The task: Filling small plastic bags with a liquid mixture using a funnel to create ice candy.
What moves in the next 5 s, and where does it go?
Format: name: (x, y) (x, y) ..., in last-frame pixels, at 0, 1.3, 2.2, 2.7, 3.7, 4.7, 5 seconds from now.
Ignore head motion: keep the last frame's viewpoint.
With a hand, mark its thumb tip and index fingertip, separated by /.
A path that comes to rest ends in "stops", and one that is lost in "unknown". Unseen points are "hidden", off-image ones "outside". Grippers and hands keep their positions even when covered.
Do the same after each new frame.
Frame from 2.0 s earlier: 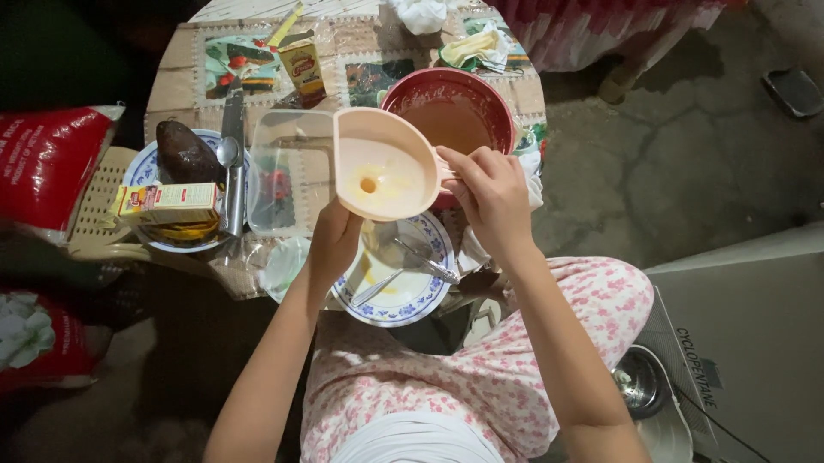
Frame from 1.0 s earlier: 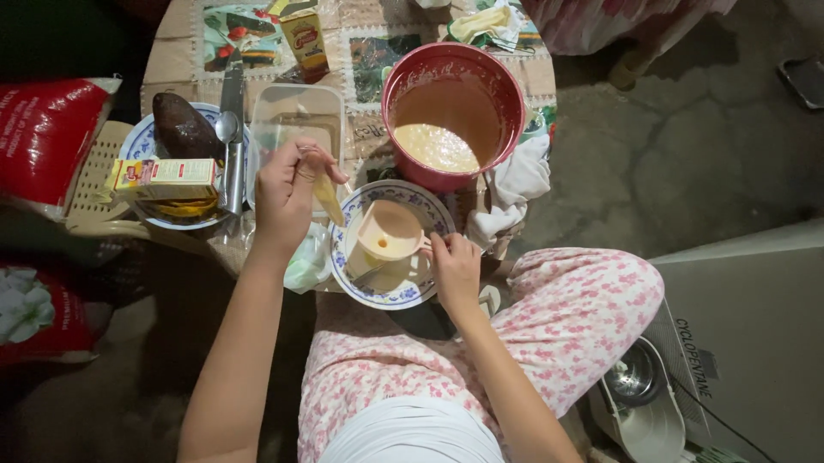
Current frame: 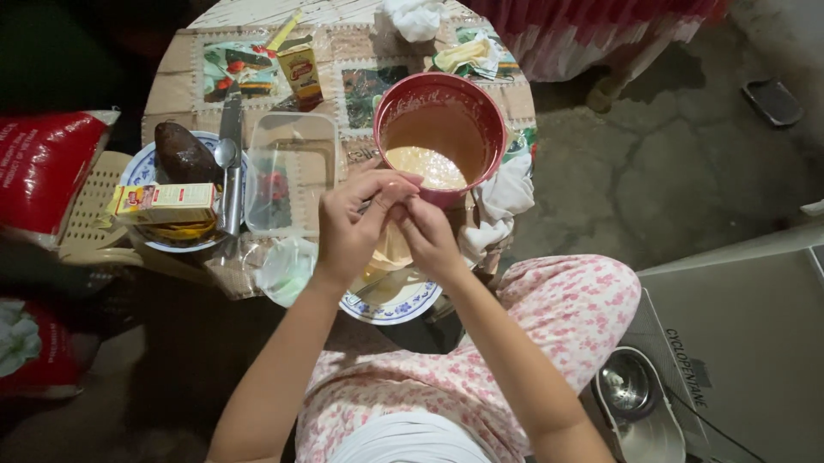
narrow clear ice candy bag: (393, 201) (403, 211) (395, 216) (385, 215) (370, 196) (394, 195) (394, 193)
left hand: (401, 185)/(410, 193) (393, 194)/(395, 155) (404, 217)/(418, 203) (386, 205)/(406, 202) (374, 162)/(391, 163) (390, 205)/(405, 197) (384, 203)/(396, 196)
right hand: (395, 215)/(389, 211) (400, 231)/(383, 233) (403, 223)/(390, 223) (398, 236)/(389, 223) (391, 186)/(347, 187) (416, 189)/(410, 175) (407, 194)/(409, 183)

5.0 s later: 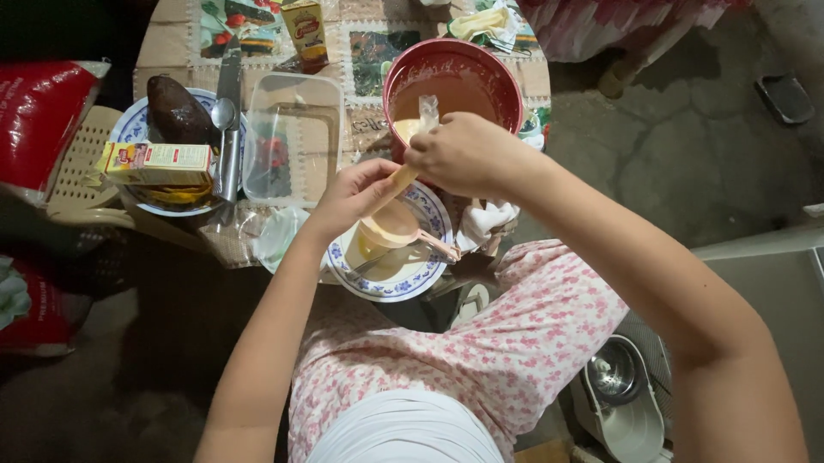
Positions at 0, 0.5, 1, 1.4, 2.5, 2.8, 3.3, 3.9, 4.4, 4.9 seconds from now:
narrow clear ice candy bag: (406, 172) (402, 160) (401, 127) (403, 116) (431, 116) (430, 117) (425, 113) (427, 111) (432, 115) (395, 146)
left hand: (394, 183)/(407, 176) (382, 168)/(409, 159) (397, 140)/(414, 135) (396, 125)/(412, 128) (414, 137)/(428, 144) (418, 146)/(428, 151) (415, 146)/(428, 144) (418, 136)/(431, 148) (425, 136)/(434, 146) (408, 134)/(408, 150)
right hand: (420, 174)/(422, 162) (425, 143)/(401, 131) (436, 92)/(396, 68) (420, 164)/(426, 142) (438, 104)/(425, 102) (439, 98)/(426, 95) (432, 96)/(418, 91) (435, 96)/(420, 92) (443, 96)/(428, 94) (464, 113)/(465, 117)

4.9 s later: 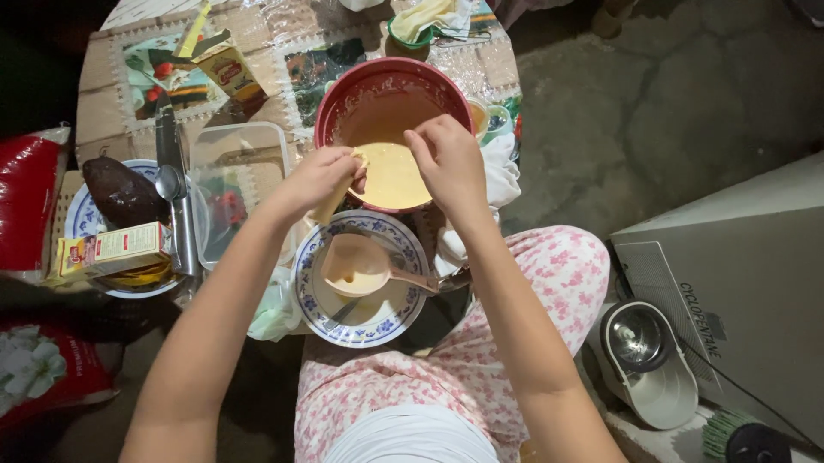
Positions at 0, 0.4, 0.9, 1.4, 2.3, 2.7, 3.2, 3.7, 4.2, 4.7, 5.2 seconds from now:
narrow clear ice candy bag: (342, 184) (329, 181) (322, 171) (320, 169) (359, 156) (358, 158) (352, 158) (347, 158) (344, 159) stops
left hand: (358, 164)/(361, 181) (366, 153)/(371, 167) (358, 154)/(356, 171) (358, 149)/(351, 168) (353, 161)/(353, 173) (350, 166)/(348, 178) (341, 165)/(344, 177) (338, 164)/(338, 178) (335, 164)/(340, 178) (332, 167)/(333, 185) (330, 167)/(332, 184)
right hand: (409, 136)/(414, 137) (365, 181)/(350, 130) (364, 169)/(360, 137) (371, 156)/(368, 144) (380, 153)/(384, 154) (394, 151)/(398, 153) (401, 149)/(402, 151) (406, 149)/(407, 149) stops

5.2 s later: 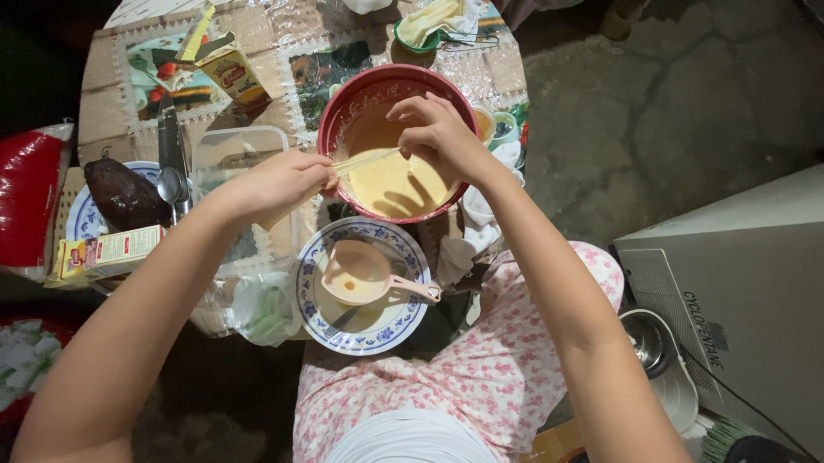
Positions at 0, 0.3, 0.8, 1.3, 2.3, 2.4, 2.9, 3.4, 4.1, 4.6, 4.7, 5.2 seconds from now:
narrow clear ice candy bag: (339, 167) (339, 164) (337, 160) (334, 162) (327, 143) (326, 137) (342, 146) (416, 197) (387, 228) (389, 255) (389, 252) (364, 246)
white wiping cloth: (503, 167) (503, 167) (503, 167) (503, 167) (503, 167) (503, 167) (488, 181) (495, 198) stops
left hand: (329, 175)/(332, 192) (330, 172)/(331, 192) (327, 167)/(331, 185) (324, 169)/(327, 187) (308, 157)/(327, 168) (306, 154)/(329, 159) (318, 182)/(343, 173) (393, 232)/(417, 222) (381, 241)/(405, 230) (390, 266)/(407, 240) (390, 263)/(410, 247) (361, 255)/(371, 269)
right hand: (409, 155)/(413, 155) (405, 150)/(408, 145) (404, 146)/(410, 138) (403, 149)/(407, 140) (446, 120)/(443, 102) (459, 117)/(452, 100) (477, 210)/(490, 180) (471, 201)/(494, 184) (397, 252)/(391, 254) (379, 254)/(369, 260) (377, 251)/(367, 255) (387, 319)/(341, 305)

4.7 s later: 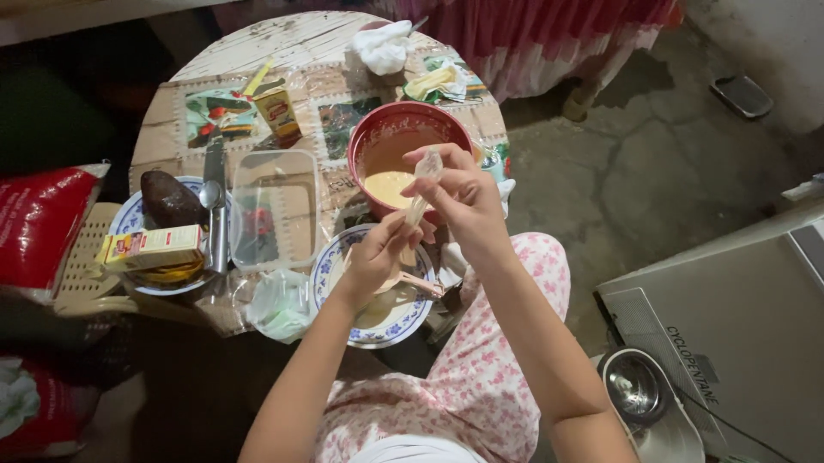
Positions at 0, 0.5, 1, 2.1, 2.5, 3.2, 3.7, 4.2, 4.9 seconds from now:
narrow clear ice candy bag: (417, 208) (394, 213) (397, 257) (395, 251) (384, 278) (363, 330) (367, 336) (374, 316) (378, 306)
left hand: (412, 231)/(427, 222) (384, 236)/(391, 250) (396, 256)/(415, 258) (398, 266)/(403, 239) (369, 256)/(400, 269) (367, 306)/(388, 319) (376, 325)/(397, 320) (398, 340)/(394, 314) (391, 320)/(396, 284)
right hand: (418, 184)/(408, 192) (414, 260)/(385, 231) (422, 259)/(384, 238) (415, 254)/(410, 241) (407, 268)/(413, 256) (391, 319)/(391, 311) (386, 326)/(385, 311) (391, 325)/(387, 310) (395, 301)/(387, 291)

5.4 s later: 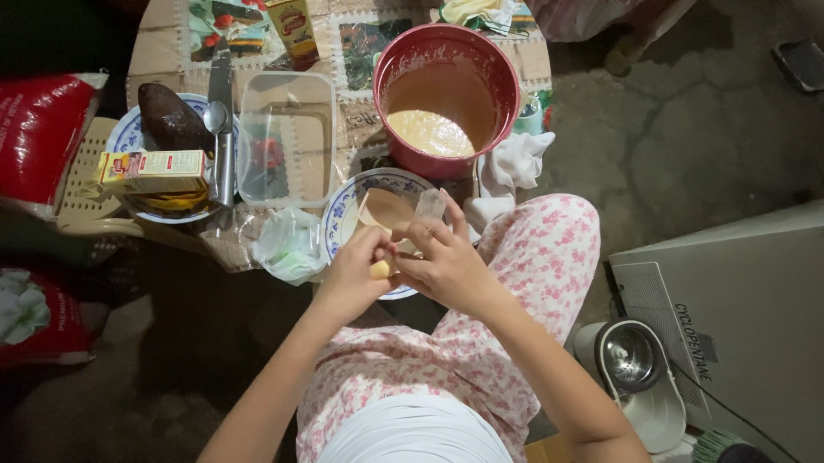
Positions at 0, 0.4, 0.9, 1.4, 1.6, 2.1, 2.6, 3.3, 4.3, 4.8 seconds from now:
narrow clear ice candy bag: (381, 269) (381, 290) (395, 239) (381, 223) (393, 208) (379, 228) (383, 253) (405, 219) (420, 239) (419, 236)
left hand: (392, 275)/(391, 248) (388, 264)/(406, 252) (388, 250)/(379, 246) (356, 195)/(350, 188) (358, 199)/(357, 193) (364, 214)/(360, 212) (374, 214)/(377, 210) (390, 217)/(389, 211) (414, 249)/(412, 241) (409, 242)/(403, 239)
right hand: (400, 277)/(399, 261) (406, 269)/(402, 257) (422, 237)/(420, 233) (407, 245)/(408, 238) (391, 263)/(384, 275) (403, 231)/(402, 241) (415, 226)/(410, 236) (422, 229)/(429, 225) (426, 232)/(426, 253) (419, 262)/(426, 249)

